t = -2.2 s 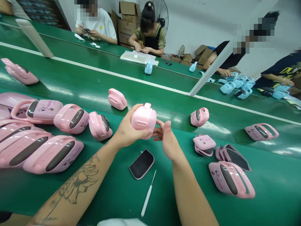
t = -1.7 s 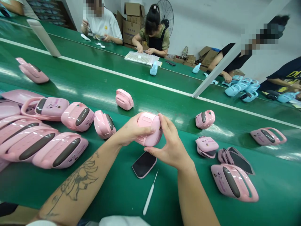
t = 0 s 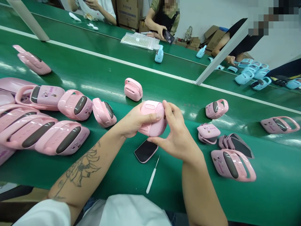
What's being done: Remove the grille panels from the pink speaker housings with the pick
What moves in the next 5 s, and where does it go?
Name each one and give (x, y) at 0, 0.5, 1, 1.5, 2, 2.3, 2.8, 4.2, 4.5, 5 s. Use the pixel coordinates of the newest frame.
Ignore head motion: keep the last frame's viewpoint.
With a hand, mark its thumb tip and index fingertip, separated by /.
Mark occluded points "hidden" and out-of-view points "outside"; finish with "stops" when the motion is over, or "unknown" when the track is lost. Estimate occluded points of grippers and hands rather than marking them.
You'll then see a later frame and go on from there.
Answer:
pink speaker housing with handle: (152, 118) (150, 119) (146, 106) hidden (145, 110) (143, 80) (168, 86) (156, 110) (150, 119) (175, 109)
left hand: (164, 115)/(165, 110) (162, 115)/(160, 107) (163, 116)/(157, 101) (161, 116)/(155, 100) (160, 110)/(157, 104) (143, 107)/(141, 87) (157, 112)/(152, 91) (136, 87)/(150, 104) (142, 102)/(148, 109) (167, 117)/(161, 105)
right hand: (150, 138)/(162, 99) (148, 138)/(161, 99) (147, 136)/(160, 99) (145, 137)/(159, 100) (144, 135)/(158, 100) (170, 105)/(144, 107) (169, 111)/(165, 96) (186, 102)/(161, 100) (172, 110)/(156, 103) (180, 108)/(169, 106)

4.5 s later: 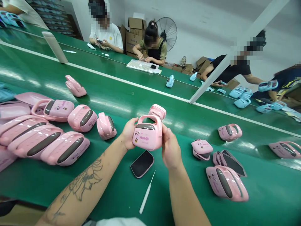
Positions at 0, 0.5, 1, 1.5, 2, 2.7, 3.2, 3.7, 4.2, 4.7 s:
pink speaker housing with handle: (148, 134) (165, 127) (187, 119) (186, 119) (197, 124) stops
pink speaker housing with handle: (158, 111) (158, 111) (158, 111) (167, 113) (149, 112) (123, 96) (152, 112) (163, 118) hidden (145, 121)
pink grille panel with black lining: (142, 164) (142, 164) (142, 164) (142, 164) (143, 162) (141, 130) (158, 125) (157, 126) (156, 127) (153, 131)
left hand: (142, 118)/(147, 124) (162, 132)/(158, 121) (155, 124)/(149, 118) (171, 124)/(158, 107) (155, 116)/(145, 107) (126, 103)/(131, 96) (148, 119)/(152, 109) (157, 140)/(153, 111) (154, 127)/(157, 120) (156, 131)/(159, 121)
right hand: (167, 126)/(154, 119) (174, 125)/(165, 122) (193, 119)/(190, 119) (185, 118)/(190, 118) (148, 150)/(150, 152) (157, 122)/(142, 123) (160, 121)/(154, 118) (168, 120)/(153, 120) (143, 149)/(159, 114) (146, 148)/(157, 116)

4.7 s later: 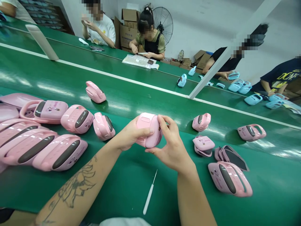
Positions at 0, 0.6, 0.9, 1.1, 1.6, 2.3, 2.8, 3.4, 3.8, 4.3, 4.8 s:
pink speaker housing with handle: (148, 130) (149, 131) (150, 130) (150, 131) (150, 132) (150, 133) (145, 122) (162, 127) (166, 130) (160, 132) (147, 128)
pink grille panel with black lining: (155, 132) (156, 133) (157, 133) (157, 133) (157, 134) (158, 136) (152, 122) hidden hidden hidden hidden
left hand: (157, 131)/(159, 120) (158, 131)/(158, 120) (159, 132)/(159, 120) (161, 131)/(162, 120) (162, 135)/(158, 120) (162, 136)/(153, 118) (152, 126)/(148, 108) (163, 135)/(157, 113) (163, 140)/(158, 117) (138, 121)/(154, 122) (130, 107)/(141, 120)
right hand: (146, 149)/(158, 114) (143, 155)/(158, 115) (145, 151)/(159, 115) (145, 150)/(159, 114) (146, 152)/(159, 117) (147, 154)/(159, 119) (158, 131)/(161, 114) (186, 126)/(168, 120) (196, 127)/(170, 121) (193, 135)/(165, 123) (183, 126)/(157, 120)

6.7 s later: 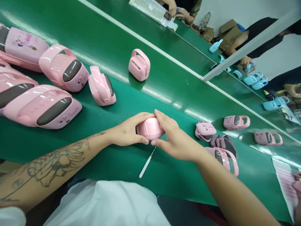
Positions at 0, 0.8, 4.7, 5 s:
pink speaker housing with handle: (150, 128) (159, 133) hidden hidden
left hand: (151, 144)/(157, 116) (158, 144)/(158, 115) outside outside
right hand: (150, 142)/(152, 111) (155, 141)/(152, 117) unknown

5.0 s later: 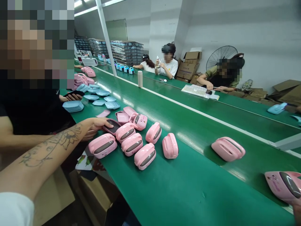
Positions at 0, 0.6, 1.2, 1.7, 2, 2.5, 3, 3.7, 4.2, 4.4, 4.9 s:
pink speaker housing with handle: (170, 146) (170, 146) (170, 146) (170, 146) (170, 146) (172, 141) (183, 143) (202, 146) (201, 131) (203, 129) (230, 151)
stack of pink grille panels: (111, 126) (111, 117) outside (251, 200) (252, 195) (263, 203) stops
pink grille panel with black lining: hidden hidden hidden hidden hidden (231, 184) (229, 183) (235, 187) (235, 178) (232, 175) (266, 177)
left hand: (117, 116)/(117, 114) (124, 118)/(124, 116) (227, 215)/(215, 179) (220, 197)/(231, 177) (220, 190)/(229, 168) (187, 153)/(172, 134) unknown

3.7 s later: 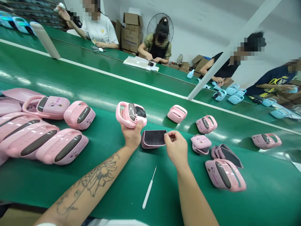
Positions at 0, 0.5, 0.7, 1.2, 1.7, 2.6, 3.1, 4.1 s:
pink speaker housing with handle: (132, 116) (121, 101) (121, 98) (144, 112) (150, 120) (145, 122) (147, 126) (150, 129)
pink grille panel with black lining: (155, 137) (148, 132) (146, 130) (162, 122) (160, 123) (153, 123) (154, 129) (157, 130)
left hand: (143, 119)/(128, 108) (126, 99)/(120, 93) (129, 95)/(119, 89) (152, 113)/(150, 100) unknown
right hand: (165, 133)/(166, 136) (157, 122)/(150, 120) (162, 116)/(144, 116) (172, 114)/(164, 111) (164, 114)/(159, 112) (139, 148)/(163, 106) (140, 150)/(162, 107) (149, 147)/(161, 111)

